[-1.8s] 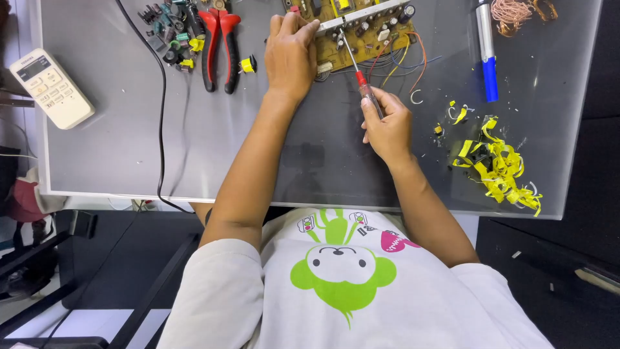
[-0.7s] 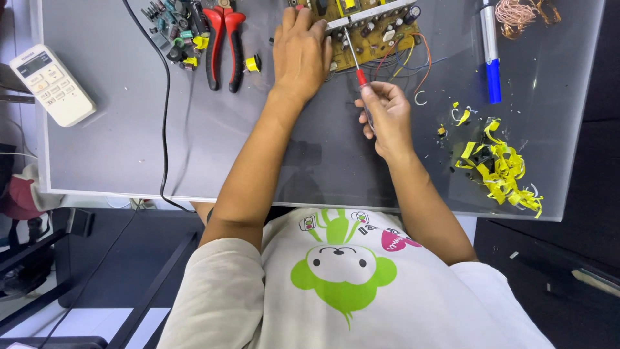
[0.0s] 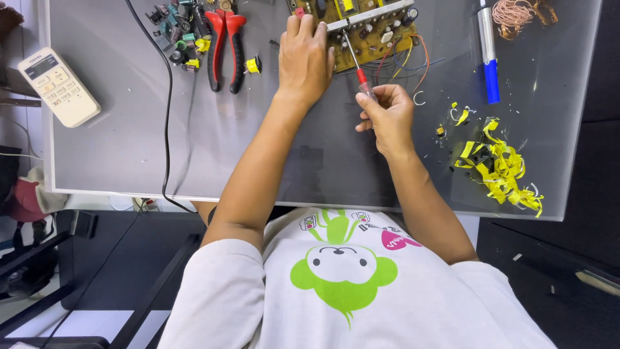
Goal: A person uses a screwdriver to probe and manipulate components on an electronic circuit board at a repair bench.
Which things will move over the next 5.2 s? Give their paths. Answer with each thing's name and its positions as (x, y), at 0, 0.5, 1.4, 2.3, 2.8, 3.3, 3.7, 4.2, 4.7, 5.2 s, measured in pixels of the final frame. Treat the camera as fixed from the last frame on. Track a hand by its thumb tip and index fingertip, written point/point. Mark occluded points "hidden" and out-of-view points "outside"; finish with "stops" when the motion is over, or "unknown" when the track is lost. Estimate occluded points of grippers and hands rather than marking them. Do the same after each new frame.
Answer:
left hand: (331, 49)/(323, 33) (344, 62)/(338, 65) (371, 83)/(369, 91) (370, 80)/(359, 99) (374, 82)/(362, 99) stops
right hand: (360, 94)/(373, 92) (375, 87)/(369, 85) (378, 92)/(376, 87) (370, 104)/(380, 93) (363, 112)/(376, 99) (368, 108)/(376, 99) (363, 112)/(380, 96) (364, 109)/(377, 98) (369, 107)/(378, 99) (376, 101)/(380, 96)

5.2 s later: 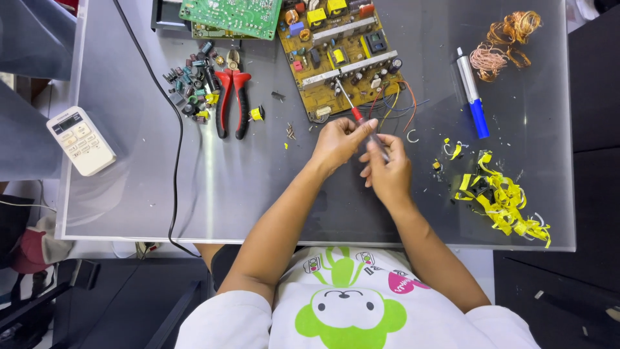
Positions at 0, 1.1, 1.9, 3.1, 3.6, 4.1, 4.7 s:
red-handled screwdriver: (357, 116) (358, 116) (358, 117) (356, 118) (353, 119) (353, 118) (379, 127)
left hand: (371, 124)/(359, 139) (369, 123)/(363, 133) (371, 124)/(362, 133) (369, 122)/(362, 134) (317, 91)/(320, 82) (315, 96)/(323, 78) (345, 110)/(347, 82)
right hand: (372, 143)/(376, 139) (381, 136)/(365, 146) (365, 147)/(380, 134) (362, 150)/(372, 137) (355, 145)/(365, 130) (362, 139)/(355, 135) (381, 153)/(377, 147)

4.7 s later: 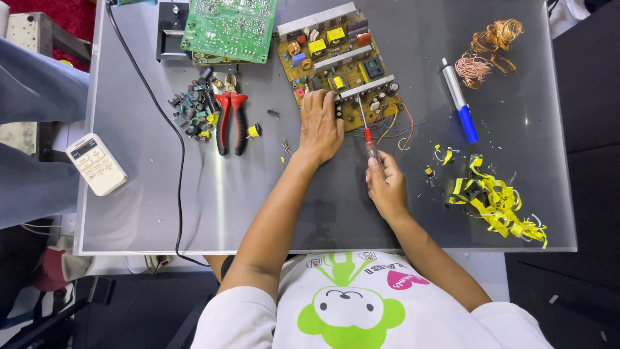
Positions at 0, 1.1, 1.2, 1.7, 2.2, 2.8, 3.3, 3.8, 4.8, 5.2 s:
red-handled screwdriver: (368, 136) (359, 139) (359, 139) (347, 150) (337, 158) (335, 161) (337, 160) (337, 159) (348, 148) (348, 148)
small metal screw: hidden hidden hidden hidden (306, 121) (302, 125) (304, 123) (305, 123) (330, 109) (331, 109)
left hand: (336, 121)/(335, 96) (308, 144)/(303, 141) (304, 144)/(303, 142) (275, 117)/(276, 108) (304, 123)/(308, 121) (300, 121)/(306, 120) (302, 121)/(307, 120) (303, 119)/(308, 121) (310, 109)/(310, 99) (314, 113)/(319, 102)
right hand: (371, 161)/(368, 155) (365, 164)/(363, 156) (364, 164)/(363, 156) (354, 173)/(357, 159) (346, 181)/(349, 165) (345, 182)/(347, 167) (345, 181)/(348, 165) (346, 180)/(348, 164) (353, 173)/(355, 163) (352, 170)/(355, 160)

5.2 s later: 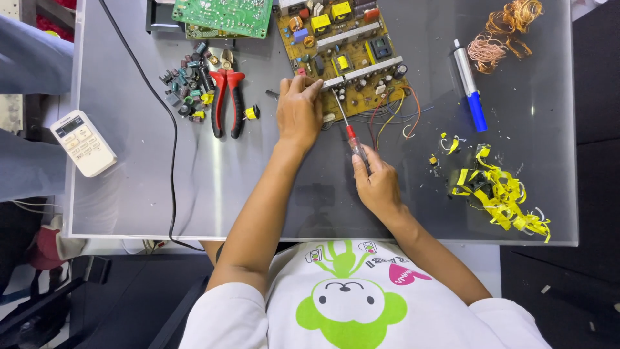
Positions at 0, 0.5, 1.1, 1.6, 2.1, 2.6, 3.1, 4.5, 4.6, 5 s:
left hand: (316, 95)/(322, 84) (317, 98)/(322, 85) (323, 101)/(322, 85) (324, 103)/(322, 85) (330, 109)/(320, 88) (355, 137)/(355, 146) (360, 136)/(354, 148) (360, 136)/(354, 149) (361, 138)/(355, 152) (363, 139)/(356, 154)
right hand: (354, 157)/(357, 147) (355, 157)/(358, 147) (352, 156)/(364, 150) (350, 153)/(365, 145) (362, 137)/(354, 142) (356, 138)/(354, 149) (360, 158)/(354, 163) (363, 161)/(369, 151) (367, 153)/(355, 158) (366, 158)/(360, 155)

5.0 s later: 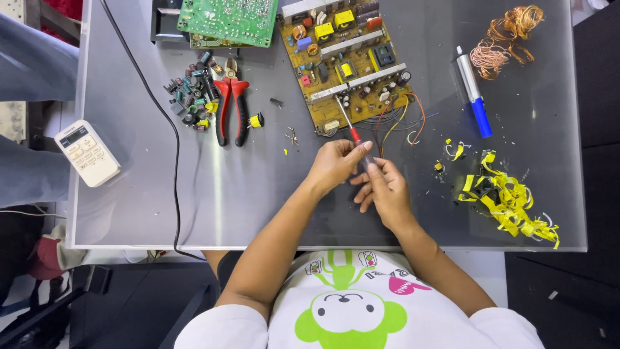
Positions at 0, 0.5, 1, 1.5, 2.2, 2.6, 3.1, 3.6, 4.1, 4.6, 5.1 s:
left hand: (369, 146)/(361, 162) (372, 149)/(362, 164) (375, 149)/(364, 163) (375, 153)/(364, 163) (369, 144)/(357, 156) (360, 130)/(358, 142) (369, 138)/(358, 147) (371, 138)/(361, 147) (370, 140)/(362, 150) (367, 141)/(362, 148) (328, 111)/(327, 91)
right hand: (371, 165)/(365, 163) (378, 160)/(362, 163) (388, 157)/(369, 165) (383, 160)/(364, 167) (362, 169)/(376, 151) (353, 169)/(373, 145) (361, 157)/(377, 139) (368, 150)/(372, 141) (373, 151)/(379, 142) (367, 153)/(359, 154) (360, 162)/(370, 148)

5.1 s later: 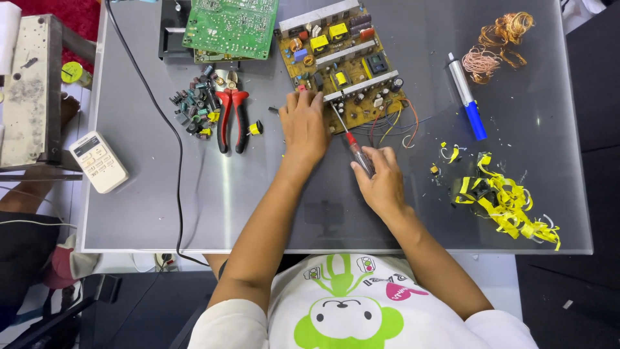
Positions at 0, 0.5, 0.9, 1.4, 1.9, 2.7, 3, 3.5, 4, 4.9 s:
red-handled screwdriver: (351, 140) (352, 139) (351, 139) (350, 139) (352, 142) (336, 162) (336, 162) (334, 162) (338, 160) (368, 113)
small metal screw: hidden hidden hidden hidden hidden (302, 128) (302, 128) (301, 128) (310, 123) (350, 73)
left hand: (323, 116)/(321, 97) (320, 114)/(321, 104) (318, 114)/(322, 104) (316, 116)/(322, 103) (290, 144)/(289, 138) (298, 128)/(300, 125) (300, 128)/(302, 123) (298, 127)/(302, 123) (310, 119)/(313, 116) (351, 77)/(354, 79)
right hand: (355, 165)/(364, 151) (350, 163)/(369, 144) (359, 152)/(354, 148) (363, 145)/(352, 153) (362, 154)/(356, 154) (345, 174)/(343, 169) (345, 175)/(344, 168) (344, 176)/(345, 167) (343, 175)/(349, 164) (368, 130)/(378, 120)

